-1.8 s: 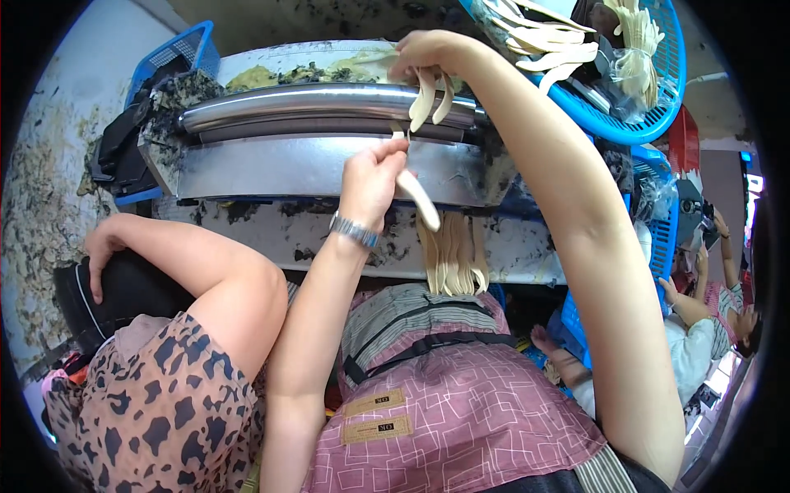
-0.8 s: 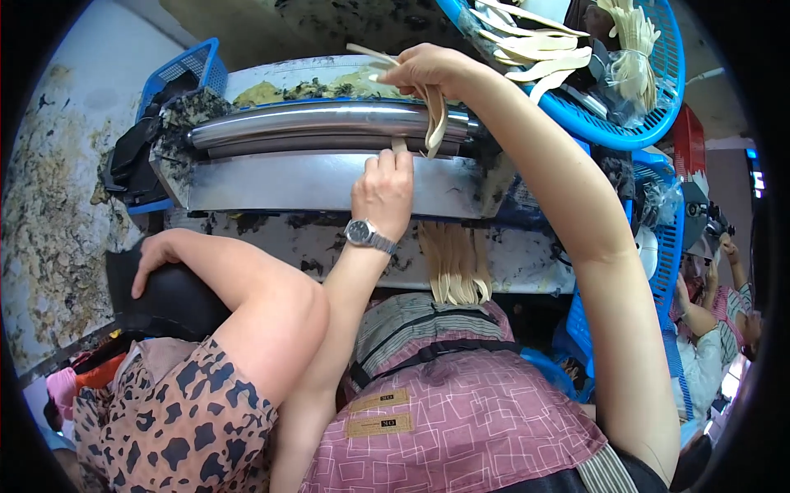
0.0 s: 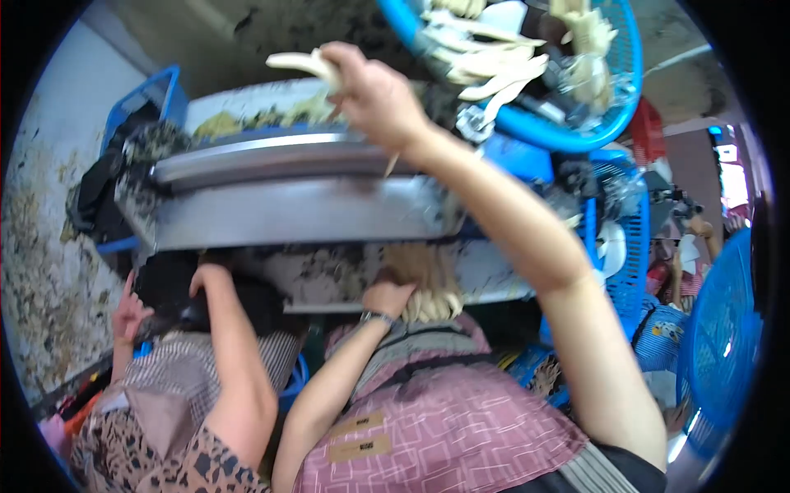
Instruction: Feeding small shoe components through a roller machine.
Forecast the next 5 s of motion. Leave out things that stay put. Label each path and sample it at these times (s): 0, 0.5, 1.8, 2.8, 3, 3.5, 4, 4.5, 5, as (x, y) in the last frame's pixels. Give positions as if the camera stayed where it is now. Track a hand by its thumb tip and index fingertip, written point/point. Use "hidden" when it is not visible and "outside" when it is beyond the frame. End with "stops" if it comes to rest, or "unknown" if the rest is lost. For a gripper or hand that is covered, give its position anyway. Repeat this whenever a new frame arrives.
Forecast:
bunch of cream shoe strips: (328, 74) (500, 68) stops
bunch of cream shoe strips: hidden hidden (360, 295) (374, 276) (370, 249) (356, 214) (323, 177) (341, 176) (338, 205)
left hand: (411, 280)/(390, 277) (396, 281)/(384, 273) (355, 299)/(353, 292) (381, 285)/(383, 275) (376, 249)/(383, 236) (368, 204)/(373, 201) (308, 163)/(346, 191) (342, 215)/(347, 214) (334, 204)/(349, 209)
right hand: (335, 99)/(331, 56) (530, 15)/(548, 14) (404, 275)/(399, 261) (387, 265)/(392, 264) (385, 225)/(392, 229) (323, 136)/(331, 132) (292, 129)/(308, 124) (319, 275)/(328, 257) (327, 123)/(343, 128)

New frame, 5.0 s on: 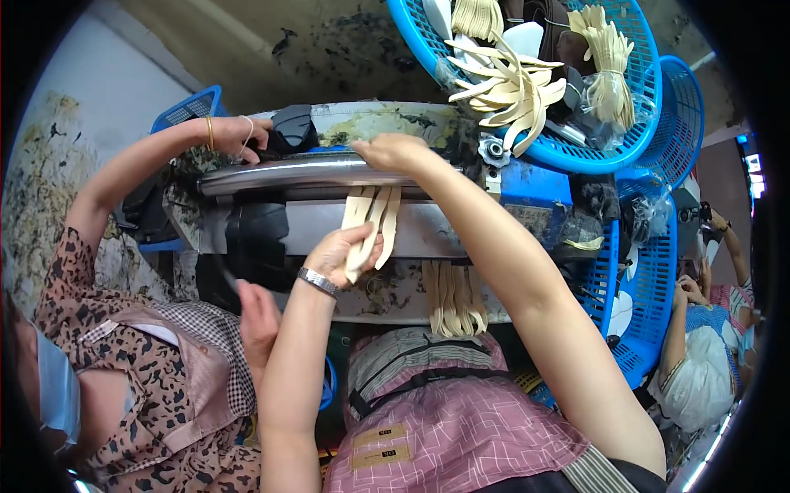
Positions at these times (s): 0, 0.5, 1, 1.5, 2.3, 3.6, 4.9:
bunch of cream shoe strips: (372, 224) (374, 196) (470, 70) (505, 87) stops
bunch of cream shoe strips: hidden hidden hidden (413, 303) (398, 300) (394, 268) (379, 223)
left hand: (366, 223)/(380, 228) (413, 290)/(414, 301) (435, 285)/(422, 273) (414, 329)/(412, 316) (389, 287)/(396, 291) (393, 251)/(400, 245) (394, 208)/(394, 215)
right hand: (361, 147)/(377, 152) (331, 149)/(347, 144) (480, 14)/(484, 18) (461, 258)/(474, 242) (413, 275)/(409, 268) (412, 247)/(418, 244) (347, 148)/(356, 152)

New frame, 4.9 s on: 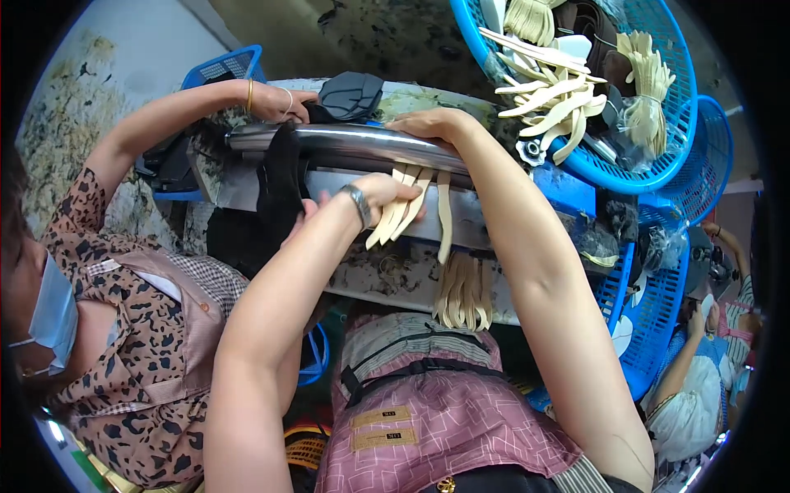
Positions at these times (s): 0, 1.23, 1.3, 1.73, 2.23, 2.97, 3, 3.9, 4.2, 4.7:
bunch of cream shoe strips: (405, 203) (405, 224) (402, 213) (399, 188) (396, 109) (559, 92) stops
bunch of cream shoe strips: hidden hidden hidden hidden hidden (427, 285) (424, 285) (420, 290) (414, 279) (421, 257)
left hand: (423, 191)/(422, 198) (413, 223)/(428, 220) (409, 209)/(424, 208) (346, 190)/(375, 211) (458, 290)/(435, 269) (424, 287)/(425, 275) (424, 287)/(424, 274) (432, 296)/(428, 289) (426, 282)/(425, 278) (429, 255)/(431, 244)
right hand: (385, 126)/(392, 132) (422, 138)/(428, 124) (404, 130)/(415, 131) (381, 116)/(388, 112) (405, 102)/(409, 96) (523, 223)/(536, 220) (488, 265)/(504, 268) (452, 303)/(448, 293) (452, 284)/(450, 271) (443, 250)/(444, 258)

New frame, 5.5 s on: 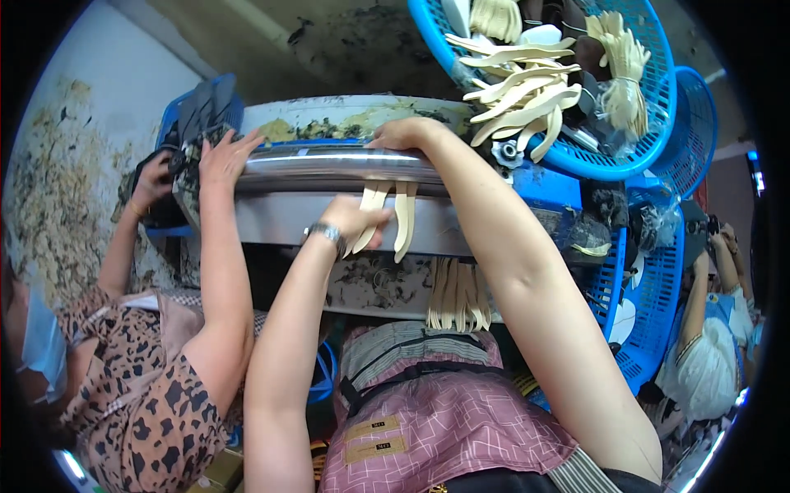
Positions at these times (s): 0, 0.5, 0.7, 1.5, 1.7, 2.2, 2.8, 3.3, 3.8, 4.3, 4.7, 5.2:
bunch of cream shoe strips: (383, 210) (356, 166) (358, 184) (388, 225) (395, 204) (342, 124) (551, 99) (532, 124) stops
bunch of cream shoe strips: hidden hidden hidden hidden hidden hidden hidden hidden (416, 301) (417, 320) (413, 329) (388, 334)
left hand: (391, 216)/(380, 231) (344, 149)/(374, 164) (361, 192)/(373, 202) (366, 217)/(396, 236) (396, 267)/(418, 292) (443, 303)/(428, 284) (427, 307)/(426, 282) (426, 312)/(425, 295) (410, 312)/(409, 302) (413, 317)/(421, 316) (419, 327)/(424, 325) (396, 323)/(399, 322)
right hand: (368, 148)/(376, 149) (344, 204)/(354, 199) (345, 246)/(351, 239) (388, 161)/(403, 150) (344, 153)/(369, 145) (321, 150)/(339, 142) (571, 25)/(572, 30) (512, 269)/(515, 258) (433, 313)/(431, 312) (423, 312)/(422, 307) (418, 316)/(420, 320) (435, 301)/(436, 297)

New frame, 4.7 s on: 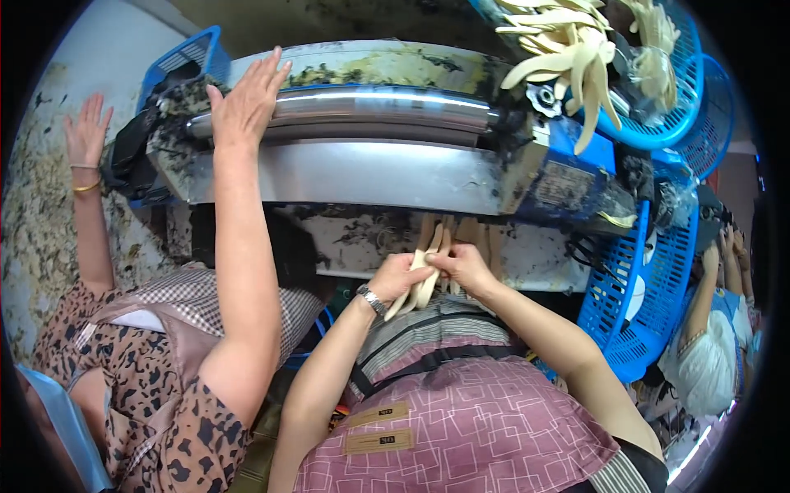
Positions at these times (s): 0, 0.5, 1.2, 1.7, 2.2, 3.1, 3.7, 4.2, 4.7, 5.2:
bunch of cream shoe strips: (423, 269) (394, 274) (389, 266) (398, 268) (410, 214) (409, 105) (413, 204) (407, 164) (410, 82) outside
left hand: (430, 268)/(435, 266) (405, 261)/(407, 261) (395, 260)/(401, 256) (396, 269)/(405, 267) (428, 198)/(433, 191) (379, 85)/(429, 111) (412, 213)/(441, 222) (385, 204)/(413, 225) (428, 253)/(413, 237) (423, 254)/(417, 240)
right hand: (431, 255)/(431, 260) (448, 241)/(449, 239) (434, 243)/(439, 239) (433, 270)/(435, 263) (445, 148)/(452, 115) (382, 131)/(395, 127) (390, 281)/(401, 274) (386, 80)/(418, 61) (420, 98)/(421, 98) outside

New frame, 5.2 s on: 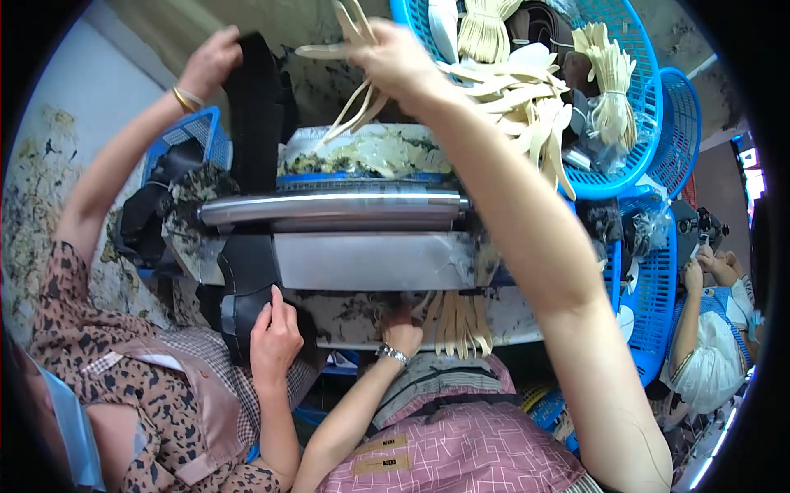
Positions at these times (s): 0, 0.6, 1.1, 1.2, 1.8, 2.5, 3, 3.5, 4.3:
bunch of cream shoe strips: (355, 68) (344, 47) (335, 30) (491, 64) (512, 114) stops
single cream shoe strip: hidden hidden hidden hidden (461, 300) (530, 212) (575, 140) stops
bunch of cream shoe strips: hidden hidden hidden hidden (422, 336) (419, 319) (426, 317) (431, 338) (423, 332)
left hand: (415, 318)/(409, 306) (412, 282)/(406, 262) (423, 309)/(420, 297) (424, 332)/(419, 332) (429, 322)/(435, 327) (425, 326)/(427, 323) (430, 330)/(431, 334) (430, 342)/(434, 335) (432, 340)/(433, 334)
right hand: (365, 50)/(363, 46) (367, 152)/(369, 149) (381, 81)/(377, 71) (457, 50)/(452, 37) (477, 325)/(479, 320) (586, 197)/(593, 188) (460, 319)/(464, 313) (457, 331)/(455, 326) (441, 337)/(445, 330)

